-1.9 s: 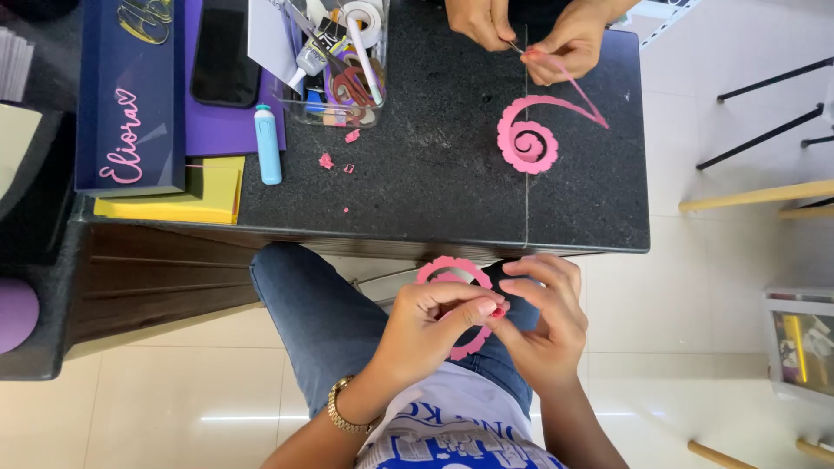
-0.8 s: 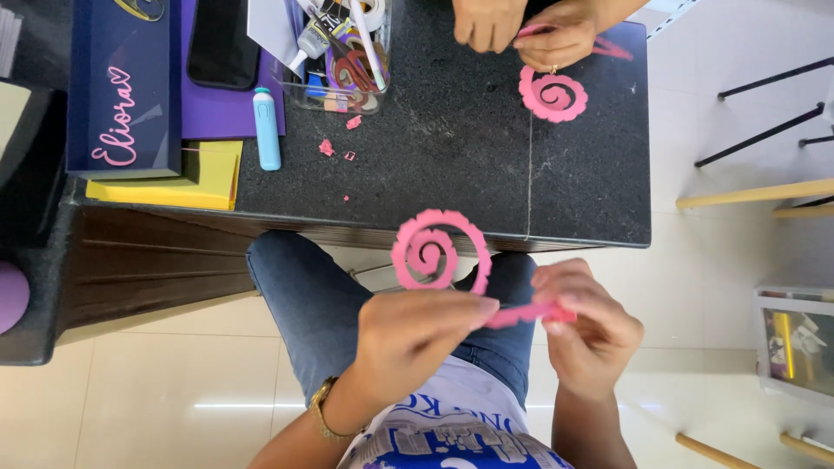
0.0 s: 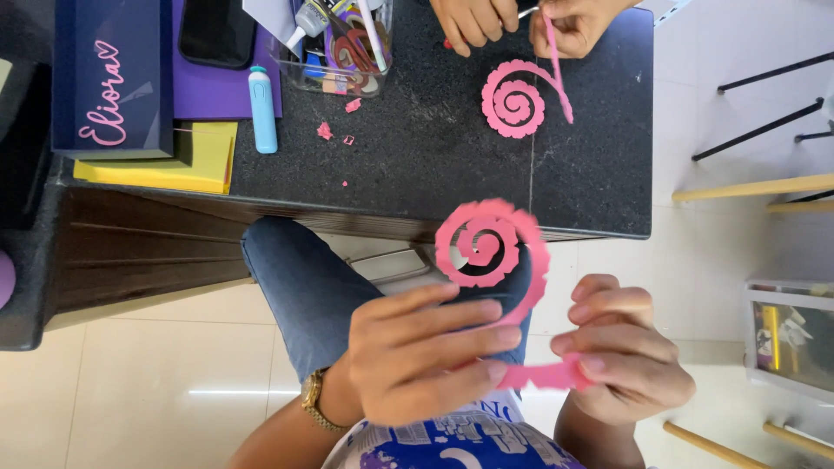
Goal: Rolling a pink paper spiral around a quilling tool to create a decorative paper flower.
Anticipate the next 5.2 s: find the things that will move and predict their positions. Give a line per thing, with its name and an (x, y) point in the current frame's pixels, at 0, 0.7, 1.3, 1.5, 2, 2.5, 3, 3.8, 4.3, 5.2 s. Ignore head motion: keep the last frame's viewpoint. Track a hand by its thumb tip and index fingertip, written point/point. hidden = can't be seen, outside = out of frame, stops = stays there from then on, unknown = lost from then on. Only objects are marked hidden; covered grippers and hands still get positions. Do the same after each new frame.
pink scalloped paper spiral: (493, 254) (466, 274) (481, 284) (485, 266) (484, 258) (466, 256) (478, 261) (480, 258) (464, 247) (461, 282)
left hand: (491, 379)/(497, 372) (529, 332)/(524, 304) (522, 330)/(525, 323) (509, 319)/(508, 312) (503, 304)/(499, 289) (511, 297)/(520, 284) (516, 297)/(518, 282) (501, 286)/(516, 272) (511, 301)/(512, 272) (462, 289)/(470, 285)
right hand: (573, 378)/(579, 360) (515, 321)/(539, 309) (500, 324)/(534, 319) (475, 324)/(500, 282) (515, 306)/(506, 284) (502, 299)/(526, 276) (517, 291)/(525, 275) (509, 285)/(517, 274) (495, 298)/(511, 277) (517, 283)/(544, 278)

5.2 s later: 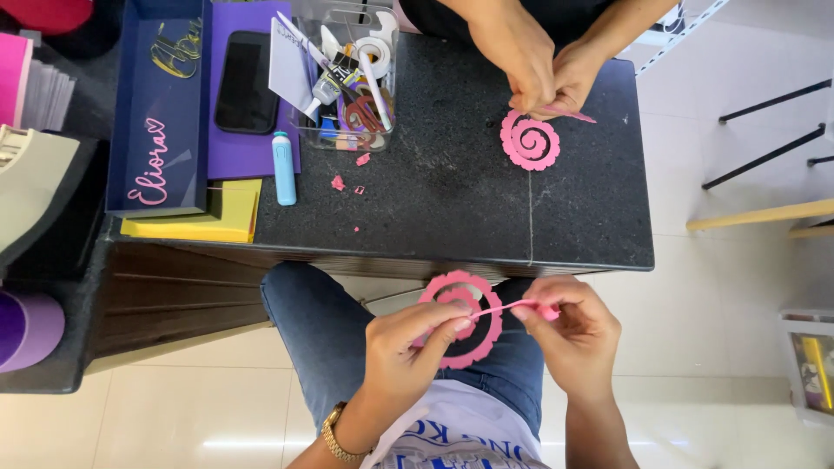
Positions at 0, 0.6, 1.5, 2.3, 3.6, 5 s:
pink scalloped paper spiral: (461, 313) (447, 300) (436, 292) (419, 308) (347, 338) (333, 320)
left hand: (461, 319)/(468, 315) (441, 309)/(447, 303) (462, 306)/(468, 307) (459, 302)/(459, 282) (340, 329)/(354, 326) (343, 313)/(350, 308)
right hand: (515, 312)/(539, 306) (535, 298)/(554, 290) (485, 341)/(492, 340) (497, 311)/(506, 273) (365, 40)/(390, 45) outside/(378, 5)

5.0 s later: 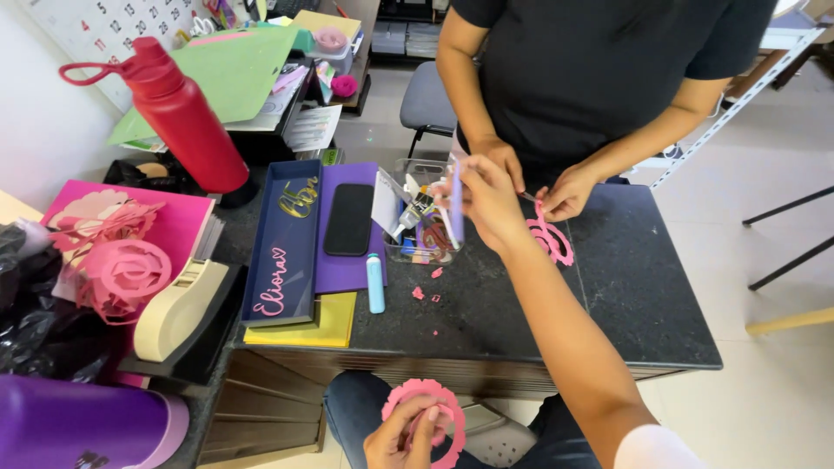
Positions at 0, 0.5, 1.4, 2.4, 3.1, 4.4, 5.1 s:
pink scalloped paper spiral: (425, 414) (442, 399) (512, 388) (459, 448) (527, 419) (533, 422) (527, 426)
purple tweezers: (456, 202) (589, 284) (673, 383) hidden (434, 231) stops
left hand: (434, 408)/(439, 403) (480, 397)/(484, 391) (567, 394)/(577, 396) (425, 420)/(442, 418) (524, 401)/(512, 389) (533, 400)/(526, 391) (534, 400)/(529, 394)
right hand: (459, 166)/(457, 175) (588, 260)/(555, 266) (659, 390)/(642, 368) (409, 220)/(400, 212) (538, 387)/(519, 396) (558, 408)/(534, 391) (555, 397)/(537, 385)

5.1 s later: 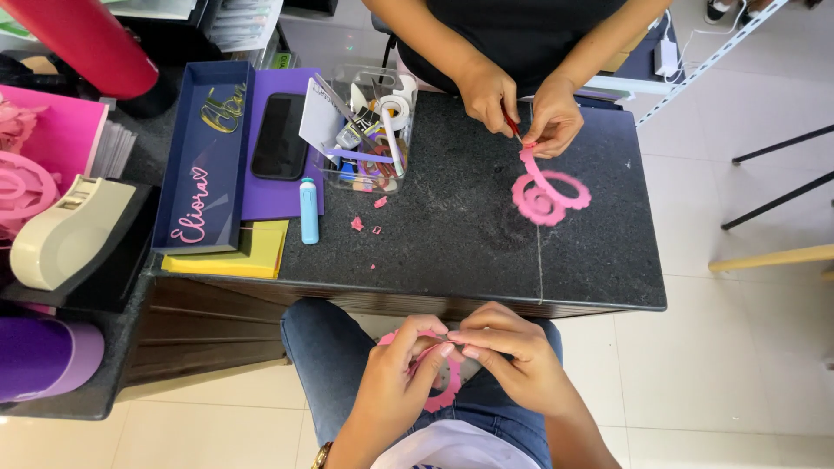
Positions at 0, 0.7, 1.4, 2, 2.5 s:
pink scalloped paper spiral: (433, 375) (428, 368) (432, 371) (436, 374) (404, 267)
left hand: (447, 348)/(442, 341) (445, 346)/(440, 332) (445, 347)/(443, 334) (445, 348)/(442, 337) (380, 188)/(401, 191)
right hand: (465, 347)/(446, 334) (463, 350)/(446, 342) (467, 344)/(449, 336) (468, 341)/(452, 334) (571, 293)/(553, 282)

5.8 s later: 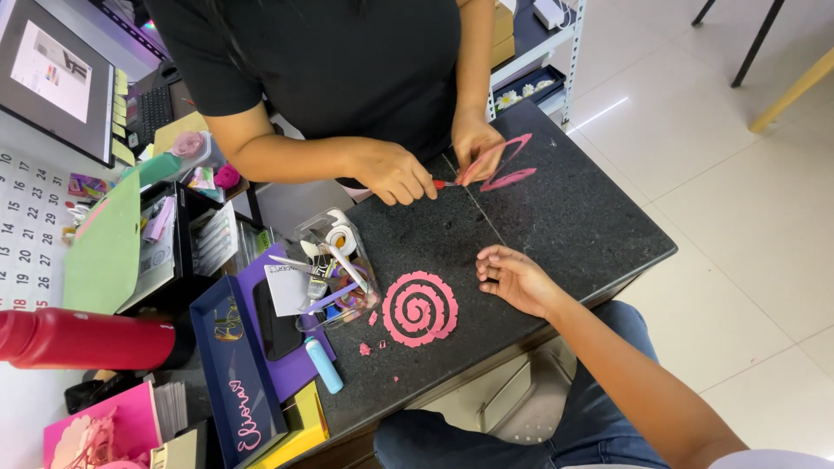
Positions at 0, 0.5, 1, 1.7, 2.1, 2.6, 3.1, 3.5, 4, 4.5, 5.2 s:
pink scalloped paper spiral: (503, 165) (503, 165) (503, 165) (503, 165) (503, 165) (548, 235) outside outside outside outside outside
red-handled quilling tool: (439, 184) (439, 184) (439, 184) (439, 184) (488, 257) (525, 276) (562, 371) (555, 386) (513, 367) stops
right hand: (491, 260)/(478, 257) (493, 261)/(480, 259) (488, 260)/(482, 261) (496, 215)/(492, 224) (507, 214)/(520, 214) (532, 230)/(528, 225) (537, 321)/(532, 303) (513, 362)/(515, 352) (501, 371)/(492, 362) (505, 369)/(499, 363) (507, 370)/(502, 374)

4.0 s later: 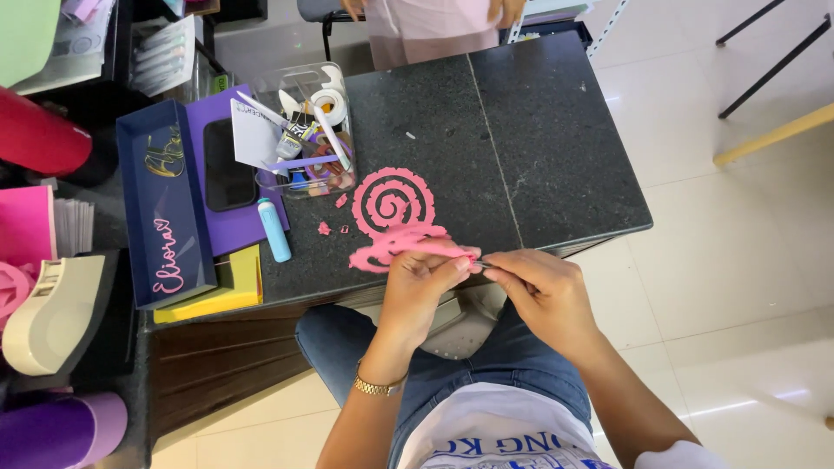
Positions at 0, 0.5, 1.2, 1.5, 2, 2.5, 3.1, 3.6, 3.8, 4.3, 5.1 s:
pink scalloped paper spiral: (401, 248) (402, 249) (413, 284) (390, 261) (381, 243) (384, 348) (389, 328) (386, 336) (380, 343) (423, 362) (410, 368)
red-handled quilling tool: (498, 270) (483, 264) (482, 267) (475, 271) (430, 295) (407, 318) (392, 319) (392, 321) (390, 317) (391, 306) (419, 314)
left hand: (473, 261)/(468, 249) (460, 252)/(461, 243) (467, 294)/(482, 276) (470, 278)/(472, 276) (448, 264)/(442, 265) (451, 313)/(470, 299) (463, 320)/(473, 303) (457, 314)/(467, 298) (454, 339)/(453, 297) (452, 320)/(454, 305) (460, 327)/(437, 320)
right hand: (488, 269)/(483, 258) (491, 268)/(487, 262) (494, 269)/(487, 272) (495, 271)/(486, 272) (468, 293)/(466, 292) (478, 310)/(476, 316) (476, 307)/(477, 311) (486, 309)/(485, 311) (489, 305)/(487, 309) (481, 297)/(482, 312) (483, 315)/(480, 313)

